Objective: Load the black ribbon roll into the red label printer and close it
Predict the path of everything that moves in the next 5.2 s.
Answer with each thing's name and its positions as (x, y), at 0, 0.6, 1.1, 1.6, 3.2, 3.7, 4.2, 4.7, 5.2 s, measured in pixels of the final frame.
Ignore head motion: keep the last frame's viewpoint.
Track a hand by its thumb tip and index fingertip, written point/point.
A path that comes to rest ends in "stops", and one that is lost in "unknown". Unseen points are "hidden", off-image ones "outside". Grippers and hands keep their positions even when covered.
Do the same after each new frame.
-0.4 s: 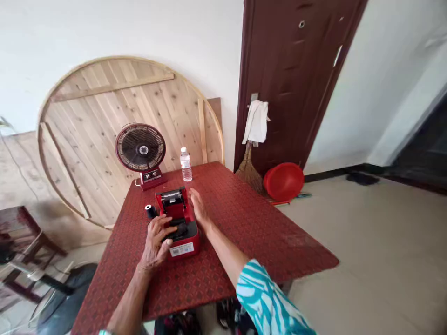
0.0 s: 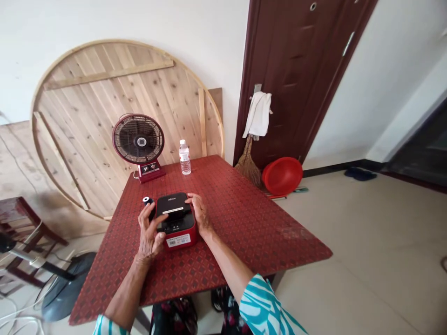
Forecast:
black ribbon roll: hidden hidden hidden hidden hidden (176, 207) (140, 215) stops
black ribbon roll: (148, 202) (148, 202) (148, 202) (148, 202) (148, 202) (148, 202) (148, 202) (149, 203) (132, 200)
left hand: (162, 233)/(167, 215) (151, 225)/(161, 215) (158, 221)/(158, 207) (160, 223)/(159, 208) unknown

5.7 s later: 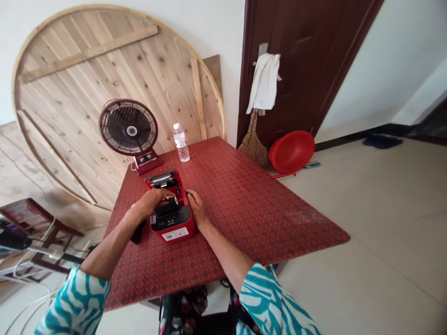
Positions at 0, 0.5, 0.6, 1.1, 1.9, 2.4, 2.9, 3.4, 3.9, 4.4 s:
left hand: (172, 205)/(178, 202) (170, 202)/(174, 201) (163, 214)/(170, 213) (165, 221)/(169, 217) (149, 219)/(160, 213) (152, 215)/(152, 208) (154, 219)/(156, 208) (155, 220)/(157, 209) (155, 221)/(156, 210) (149, 213)/(152, 205)
right hand: (189, 195)/(183, 191) (189, 195)/(184, 191) (190, 195)/(186, 190) (181, 173)/(173, 177) (190, 195)/(181, 197) (190, 192)/(183, 188) stops

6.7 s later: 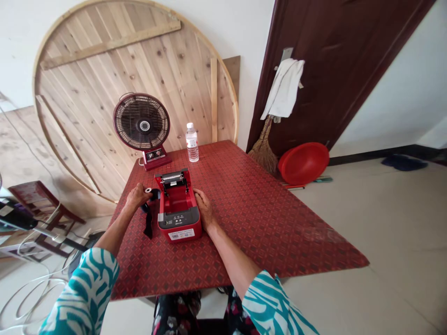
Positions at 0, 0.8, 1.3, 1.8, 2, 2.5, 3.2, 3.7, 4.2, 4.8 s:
black ribbon roll: (145, 207) (142, 205) (179, 201) (180, 203) stops
left hand: (150, 194)/(147, 190) (146, 206)/(145, 197) (177, 205)/(183, 198) (172, 203)/(178, 206) (170, 218)/(177, 215) (154, 215)/(164, 204) (155, 211)/(159, 202) (161, 214)/(163, 198) (161, 215)/(165, 200) (160, 213)/(159, 199)
right hand: (197, 194)/(192, 190) (196, 194)/(192, 190) (196, 194)/(190, 189) (196, 192)/(192, 188) (198, 178)/(195, 174) (200, 197)/(189, 198) (203, 193)/(198, 188) (199, 193)/(192, 189) stops

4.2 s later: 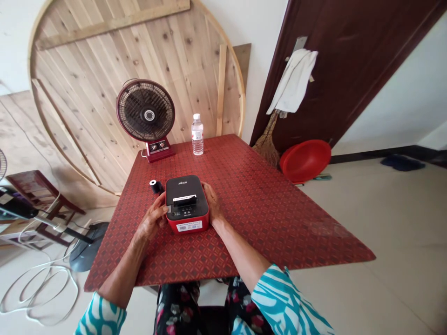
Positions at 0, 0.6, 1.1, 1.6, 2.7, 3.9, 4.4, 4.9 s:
black ribbon roll: (185, 198) (185, 198) (186, 192) hidden (147, 199) stops
black ribbon roll: (156, 186) (156, 186) (156, 186) (156, 186) (154, 187) (183, 193) stops
left hand: (168, 207)/(170, 192) (166, 206)/(164, 192) (175, 197)/(190, 197) unknown
right hand: (206, 186)/(198, 183) (205, 187)/(198, 183) (203, 187)/(197, 183) (203, 187)/(198, 183) (203, 188)/(198, 184) (202, 187)/(197, 182) (204, 167)/(198, 162) (209, 189)/(196, 190)

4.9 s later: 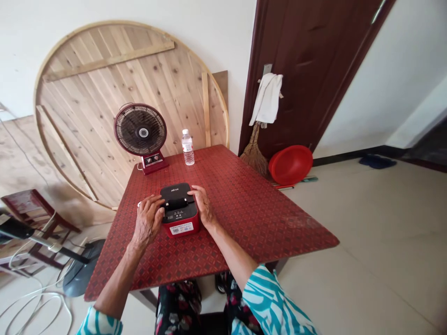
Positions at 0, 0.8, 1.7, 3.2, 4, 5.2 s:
black ribbon roll: (179, 200) (179, 200) (179, 200) (179, 200) (179, 200) (147, 190)
left hand: (163, 210)/(167, 203) (146, 208)/(146, 201) (164, 214)/(165, 205) (166, 199)/(169, 196) (173, 194)/(174, 189) (147, 190)/(144, 187)

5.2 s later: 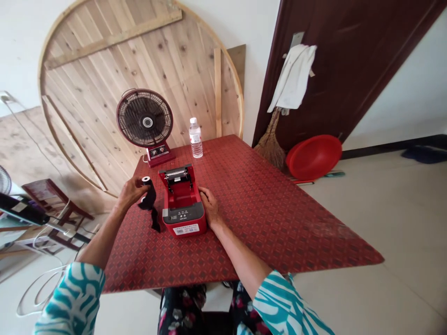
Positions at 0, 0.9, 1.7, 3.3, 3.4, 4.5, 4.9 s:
black ribbon roll: (145, 204) (147, 204) (182, 193) (179, 203) hidden hidden hidden
left hand: (148, 185)/(145, 182) (149, 209)/(146, 197) (184, 198)/(186, 191) (176, 213)/(181, 209) (176, 214)/(179, 209) (156, 206)/(160, 195) (160, 208)/(160, 193)

